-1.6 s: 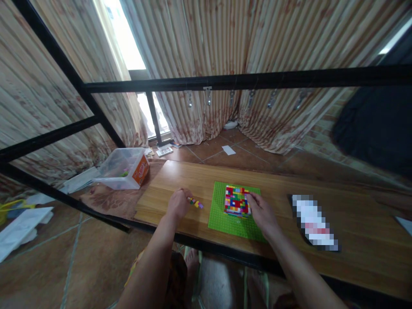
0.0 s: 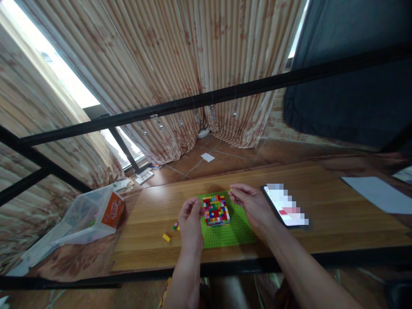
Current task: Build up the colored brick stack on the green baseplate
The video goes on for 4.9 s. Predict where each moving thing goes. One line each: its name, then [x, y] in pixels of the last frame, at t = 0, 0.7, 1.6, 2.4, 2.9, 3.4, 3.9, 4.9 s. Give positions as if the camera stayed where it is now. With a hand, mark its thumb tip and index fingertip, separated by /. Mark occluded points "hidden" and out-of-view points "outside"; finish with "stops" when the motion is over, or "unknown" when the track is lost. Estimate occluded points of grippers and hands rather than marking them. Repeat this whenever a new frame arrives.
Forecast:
small orange-yellow brick: [230, 191] [232, 193] [220, 198] hidden hidden hidden hidden hidden
left hand: [202, 200]/[199, 201] [215, 202]/[215, 201] [238, 214]/[241, 214] [241, 215]/[245, 215] [242, 216]/[246, 216] [243, 217]/[247, 217] [242, 217]/[246, 217] [219, 206]/[215, 203]
right hand: [230, 189]/[230, 187] [230, 188]/[231, 191] [219, 199]/[220, 199] [219, 199]/[221, 195] [218, 199]/[219, 192] [218, 199]/[219, 193] [217, 192]/[216, 190] [222, 194]/[218, 193]

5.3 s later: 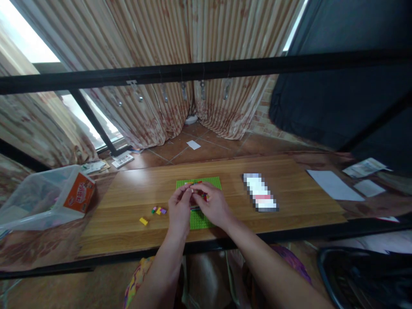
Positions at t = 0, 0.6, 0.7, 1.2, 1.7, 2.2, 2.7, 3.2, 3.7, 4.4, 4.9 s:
small white brick: [192, 191] [199, 187] [204, 181] [208, 181] [204, 182] [203, 183] [204, 183] [203, 184] hidden hidden hidden
left hand: [193, 189]/[192, 187] [195, 187]/[195, 187] [193, 187]/[193, 186] [183, 188]/[178, 185] [190, 190]/[185, 186] [193, 192]/[187, 185] [194, 193]/[188, 185] [195, 194]/[188, 185] [199, 194]/[192, 185] [172, 197]/[168, 188] [141, 216]/[146, 208]
right hand: [195, 195]/[187, 191] [200, 187]/[193, 186] [205, 183]/[198, 181] [210, 181]/[203, 180] [207, 182]/[200, 177] [205, 182]/[199, 179] [204, 182]/[202, 181] [202, 182]/[202, 183] [202, 177]/[198, 182] [212, 172]/[209, 175] [212, 173]/[212, 174]

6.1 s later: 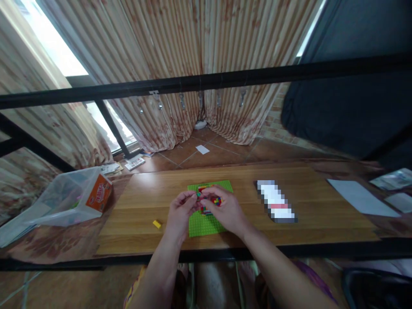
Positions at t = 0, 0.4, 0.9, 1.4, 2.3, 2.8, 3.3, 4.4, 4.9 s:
small green brick: [199, 195] [206, 192] [214, 187] [220, 188] [217, 187] [217, 184] [215, 185] hidden hidden
left hand: [199, 196]/[196, 196] [207, 196]/[204, 193] [207, 195]/[204, 194] [199, 192]/[195, 195] [199, 192]/[196, 195] [200, 193]/[197, 195] [202, 195]/[199, 196] [206, 193]/[204, 190] [208, 193]/[206, 191]
right hand: [204, 199]/[201, 195] [207, 195]/[205, 194] [216, 188]/[212, 190] [221, 188]/[218, 190] [219, 184]/[219, 189] [217, 182]/[214, 185] [214, 184]/[213, 187] [208, 193]/[202, 191] [208, 194]/[205, 195]

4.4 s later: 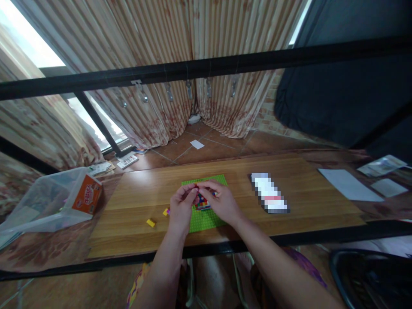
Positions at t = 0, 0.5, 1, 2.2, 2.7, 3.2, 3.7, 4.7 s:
small red brick: [196, 186] [198, 187] [198, 188] [197, 190] [197, 189] [197, 190] [198, 190] [214, 180]
right hand: [201, 189]/[195, 188] [201, 191]/[198, 192] [199, 192]/[196, 194] [199, 194]/[194, 196] [200, 193]/[194, 196] [200, 194]/[195, 196] [201, 192]/[196, 196] [215, 179]/[212, 181]

